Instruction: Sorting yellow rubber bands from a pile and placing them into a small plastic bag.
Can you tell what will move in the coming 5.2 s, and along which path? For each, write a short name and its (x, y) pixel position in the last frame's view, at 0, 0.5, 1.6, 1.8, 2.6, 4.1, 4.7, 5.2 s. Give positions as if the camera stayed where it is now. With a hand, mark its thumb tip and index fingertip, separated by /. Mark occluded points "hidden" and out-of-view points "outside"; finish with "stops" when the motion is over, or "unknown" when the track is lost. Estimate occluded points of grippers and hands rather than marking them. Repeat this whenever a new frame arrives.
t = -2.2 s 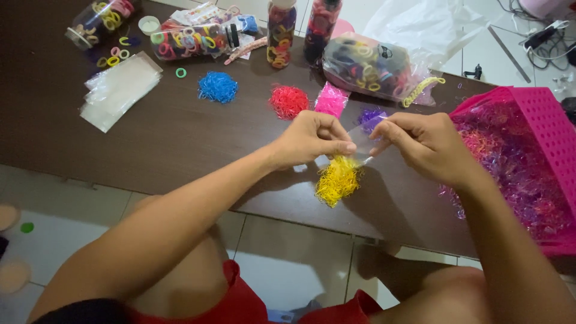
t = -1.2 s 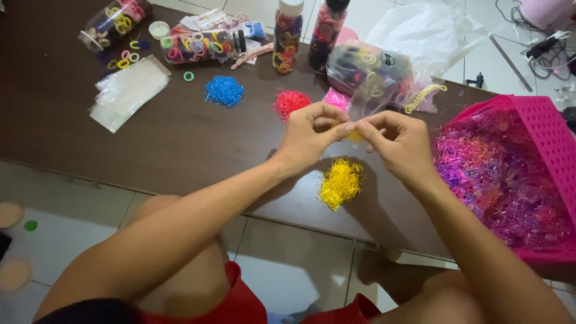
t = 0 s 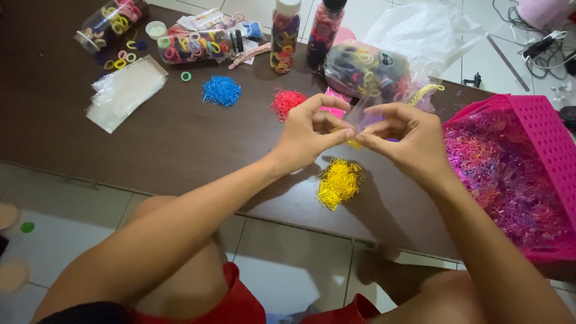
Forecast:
small clear plastic bag with yellow rubber bands: (359, 121) (358, 118) (359, 116) (361, 116) (362, 128) (359, 126) (351, 129) (353, 123)
right hand: (360, 135)/(367, 110) (358, 134)/(360, 123) (359, 134)/(361, 117) (359, 132)/(361, 118) (360, 131)/(367, 112) (360, 134)/(364, 107) (358, 137)/(358, 113) (362, 126)/(379, 87)

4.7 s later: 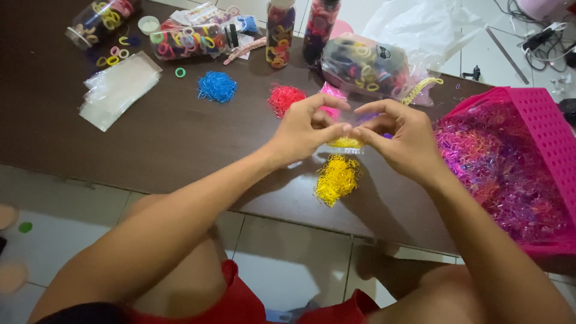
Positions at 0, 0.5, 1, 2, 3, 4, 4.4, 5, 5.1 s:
small clear plastic bag with yellow rubber bands: (349, 126) (352, 120) (352, 130) (349, 134) (347, 139) (353, 139) stops
left hand: (344, 131)/(346, 106) (342, 134)/(344, 104) (338, 143)/(346, 114) (336, 145)/(344, 120) (344, 155)/(352, 141) (344, 139)/(348, 140) (345, 143)/(341, 146) (344, 138)/(346, 137) (344, 139)/(345, 138)
right hand: (356, 134)/(356, 110) (361, 123)/(378, 83) (367, 123)/(366, 109) (371, 118)/(372, 117) (364, 133)/(361, 145) (373, 126)/(368, 138) (375, 131)/(368, 135) stops

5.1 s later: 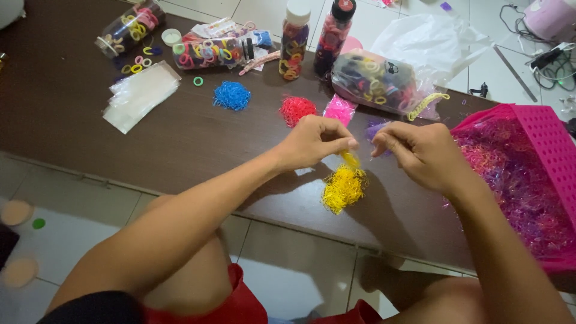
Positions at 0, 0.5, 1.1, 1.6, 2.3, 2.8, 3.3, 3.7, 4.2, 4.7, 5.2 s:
small clear plastic bag with yellow rubber bands: (361, 146) (361, 147) (361, 150) (359, 149) (353, 141) (328, 116) stops
left hand: (352, 148)/(353, 147) (351, 147)/(354, 146) (354, 154)/(357, 144) (357, 163)/(361, 143) (343, 164)/(353, 121) (328, 136)/(325, 95) (327, 139)/(326, 98) (327, 142)/(330, 101) stops
right hand: (383, 140)/(376, 144) (383, 140)/(374, 141) (381, 139)/(372, 148) (380, 138)/(370, 143) (393, 118)/(377, 113) (368, 183)/(365, 172) (367, 173)/(367, 169) (369, 172)/(368, 170) (372, 176)/(372, 171) (367, 179)/(370, 176) (373, 181)/(375, 175)

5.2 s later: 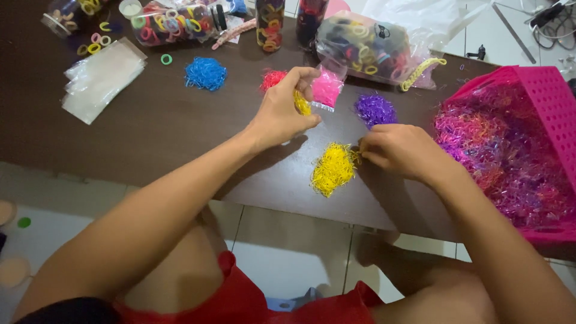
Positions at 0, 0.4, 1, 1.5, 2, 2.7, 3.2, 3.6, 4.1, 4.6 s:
small clear plastic bag with yellow rubber bands: (318, 95) (316, 97) (319, 102) (328, 115) (340, 126) (346, 139) (345, 139) (347, 144) (348, 145) (325, 109)
left hand: (314, 120)/(316, 76) (313, 120)/(314, 78) (312, 125)/(319, 84) (313, 136)/(327, 94) (319, 149)/(339, 108) (326, 167)/(350, 122) (323, 162)/(348, 121) (327, 164)/(352, 123) (331, 166)/(355, 123) (312, 130)/(327, 87)
right hand: (367, 159)/(369, 152) (364, 157)/(365, 150) (356, 148)/(353, 144) (362, 145)/(363, 141) (376, 119)/(379, 115) (367, 130)/(364, 123) (378, 147)/(365, 137) (357, 160)/(346, 146) (351, 154)/(339, 148) (392, 106)/(372, 99)

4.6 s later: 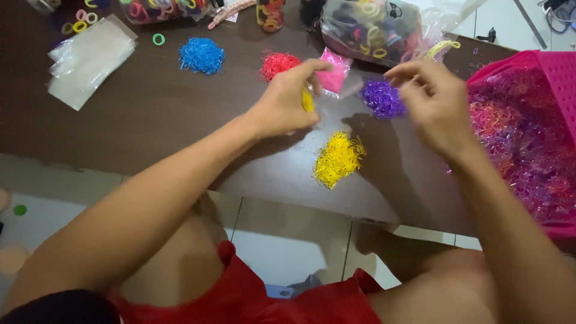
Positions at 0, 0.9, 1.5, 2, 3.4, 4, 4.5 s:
small clear plastic bag with yellow rubber bands: (329, 94) (324, 93) (323, 94) (334, 107) (353, 130) (365, 115) (358, 122)
left hand: (314, 117)/(332, 69) (310, 117)/(326, 67) (310, 118)/(326, 69) (315, 130)/(338, 83) (330, 151)/(354, 112) (347, 131)/(354, 99) (350, 145)/(356, 125)
right hand: (402, 91)/(381, 83) (372, 144)/(358, 134) (375, 148)/(367, 139) (379, 135)/(379, 130) (357, 142)/(350, 135) (382, 117)/(367, 121) (373, 127)/(361, 132)

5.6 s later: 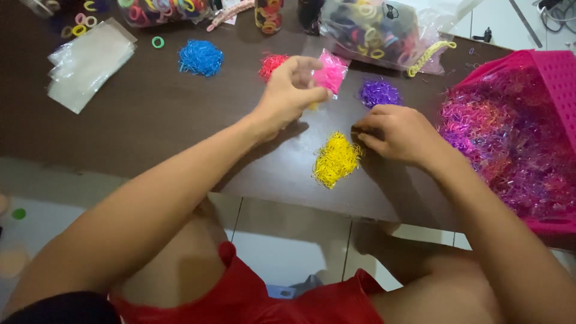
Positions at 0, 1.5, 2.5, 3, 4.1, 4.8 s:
small clear plastic bag with yellow rubber bands: (322, 88) (353, 131) (343, 135) (360, 108) (353, 107) (353, 114)
left hand: (327, 96)/(321, 66) (329, 149)/(354, 118) (340, 152)/(359, 113) (349, 130)/(355, 100) (347, 121)/(352, 95) (347, 124)/(353, 100)
right hand: (368, 136)/(360, 127) (380, 128)/(374, 119) (347, 143)/(341, 144) (375, 116)/(364, 108) (371, 106)/(357, 100) (371, 111)/(358, 102)

